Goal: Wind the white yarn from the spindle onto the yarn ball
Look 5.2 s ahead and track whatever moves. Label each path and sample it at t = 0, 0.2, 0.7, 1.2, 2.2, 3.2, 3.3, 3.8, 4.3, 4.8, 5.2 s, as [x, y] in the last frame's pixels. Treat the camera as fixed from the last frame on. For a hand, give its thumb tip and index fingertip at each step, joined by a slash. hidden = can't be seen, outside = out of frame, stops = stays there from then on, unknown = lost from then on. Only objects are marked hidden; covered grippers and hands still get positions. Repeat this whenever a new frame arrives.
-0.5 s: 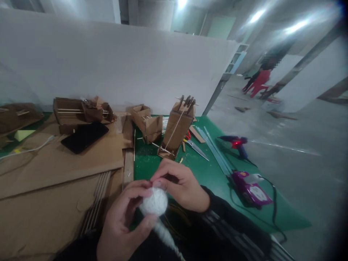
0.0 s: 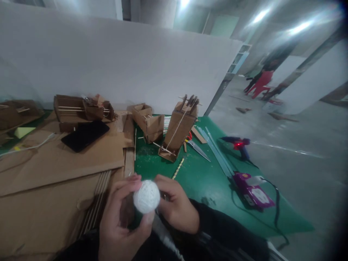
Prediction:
white yarn ball: [147, 196] [146, 195] [156, 212] [150, 200] [161, 212] [160, 217] [162, 220] [150, 206] [150, 196] [157, 206] [162, 208]
left hand: [146, 205]/[141, 187] [145, 204]/[139, 189] [152, 221]/[152, 198] [148, 211]/[144, 194] [154, 226]/[150, 204] [155, 221]/[154, 205] [155, 224]/[154, 208] [140, 213]/[136, 199] [143, 203]/[140, 189] [150, 213]/[150, 194] [160, 219]/[159, 190]
right hand: [146, 195]/[150, 203] [155, 219]/[152, 227] [164, 195]/[158, 201] [144, 197]/[147, 205] [161, 186]/[159, 189] [165, 205]/[161, 210] [162, 199]/[159, 200] [151, 196]/[153, 203] [156, 223]/[150, 231] [166, 187]/[160, 191] [161, 182]/[157, 185]

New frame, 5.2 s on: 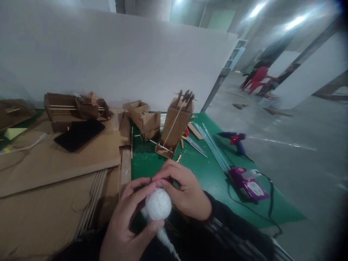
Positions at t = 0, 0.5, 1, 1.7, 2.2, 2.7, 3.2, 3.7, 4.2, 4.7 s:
white yarn ball: [158, 204] [149, 203] [149, 199] [155, 213] [141, 198] [152, 210] [155, 214] [142, 198] [153, 209] [151, 212]
left hand: [156, 215]/[155, 187] [149, 214]/[142, 189] [153, 211]/[144, 188] [157, 236]/[150, 197] [145, 209]/[135, 187] [158, 229]/[152, 198] [156, 232]/[147, 199] [143, 206]/[134, 189] [152, 223]/[150, 197] [152, 228]/[147, 199]
right hand: [156, 179]/[152, 183] [150, 190]/[150, 198] [165, 219]/[159, 229] [155, 185]/[151, 187] [147, 214]/[147, 223] [161, 213]/[157, 224] [155, 184]/[152, 186] [148, 214]/[151, 225] [161, 200]/[158, 204] [150, 187]/[149, 193]

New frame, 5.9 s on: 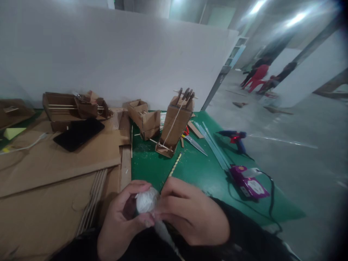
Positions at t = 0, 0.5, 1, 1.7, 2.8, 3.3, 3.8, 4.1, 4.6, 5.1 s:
white yarn ball: [147, 202] [153, 206] [148, 204] [143, 193] [149, 214] [126, 178] [135, 185] [147, 189] [156, 190] [158, 203]
left hand: [153, 216]/[148, 191] [154, 215]/[148, 194] [150, 210]/[139, 195] [149, 200]/[147, 195] [145, 237]/[140, 196] [126, 183]/[118, 168] [135, 192]/[128, 177] [145, 194]/[141, 178] [138, 185]/[138, 198] [135, 180]/[136, 188]
right hand: [157, 212]/[154, 218] [157, 186]/[153, 188] [146, 188]/[148, 193] [148, 219]/[144, 229] [154, 184]/[156, 189] [161, 228]/[159, 239] [165, 193]/[165, 166] [148, 204]/[147, 174] [160, 201]/[152, 176] [164, 218]/[152, 186]

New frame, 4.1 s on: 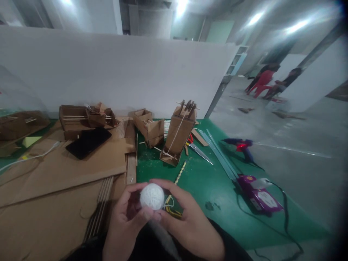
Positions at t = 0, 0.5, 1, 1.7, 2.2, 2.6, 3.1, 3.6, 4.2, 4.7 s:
white yarn ball: [152, 198] [161, 200] [163, 213] [166, 197] [163, 190] [161, 205] [168, 222] [176, 200] [170, 191] [171, 194]
left hand: [151, 203]/[146, 187] [144, 194]/[143, 207] [140, 189]/[142, 197] [149, 200]/[153, 211] [157, 208]/[158, 219] [157, 213]/[156, 220] [156, 198]/[157, 206] [159, 199]/[159, 207] [162, 213]/[166, 222] [162, 208]/[159, 179]
right hand: [153, 213]/[152, 183] [165, 212]/[157, 185] [170, 229]/[157, 196] [172, 207]/[165, 177] [162, 201]/[161, 180] [162, 223]/[158, 193] [184, 252]/[165, 204] [180, 220]/[173, 185] [169, 203]/[172, 182] [178, 201]/[167, 181]

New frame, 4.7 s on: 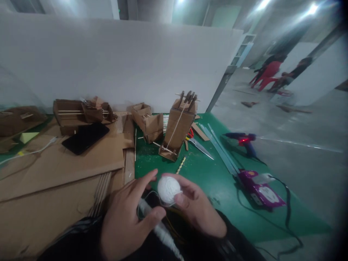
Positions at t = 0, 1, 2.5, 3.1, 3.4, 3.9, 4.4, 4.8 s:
white yarn ball: [169, 190] [160, 208] [161, 211] [152, 200] [148, 192] [151, 197] [152, 207] [145, 197]
left hand: [159, 204]/[156, 174] [158, 215]/[163, 194] [159, 219]/[158, 190] [150, 207]/[145, 186] [145, 197]/[135, 181] [150, 202]/[148, 187] [151, 221]/[148, 190] [145, 207]/[140, 186]
right hand: [175, 197]/[164, 176] [177, 204]/[178, 209] [166, 202]/[165, 209] [151, 185]/[155, 189] [145, 195]/[151, 202] [163, 210]/[157, 221] [156, 180]/[154, 184] [140, 204]/[145, 212]

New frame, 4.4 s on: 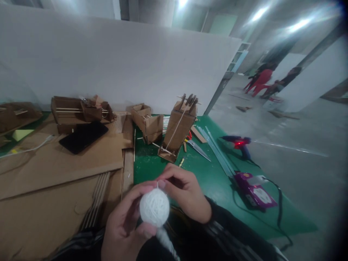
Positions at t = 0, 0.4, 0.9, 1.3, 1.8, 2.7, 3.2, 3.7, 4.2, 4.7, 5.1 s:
white yarn ball: [154, 207] [147, 197] [152, 202] [155, 214] [146, 198] [146, 203] [153, 209] [150, 213] [150, 197] [156, 207] [149, 199]
left hand: [155, 221]/[150, 190] [147, 207]/[142, 186] [153, 210]/[148, 189] [155, 231]/[145, 199] [149, 210]/[139, 193] [152, 222]/[138, 203] [159, 229]/[151, 199] [158, 236]/[142, 201] [153, 206]/[146, 186] [158, 220]/[149, 190] [151, 208]/[143, 185]
right hand: [158, 181]/[156, 184] [142, 204]/[146, 212] [164, 208]/[156, 215] [155, 183]/[155, 189] [155, 227]/[155, 239] [143, 202]/[147, 214] [167, 218]/[163, 228] [147, 193]/[148, 199] [162, 219]/[161, 231] [155, 182]/[152, 184] [150, 198]/[152, 208]

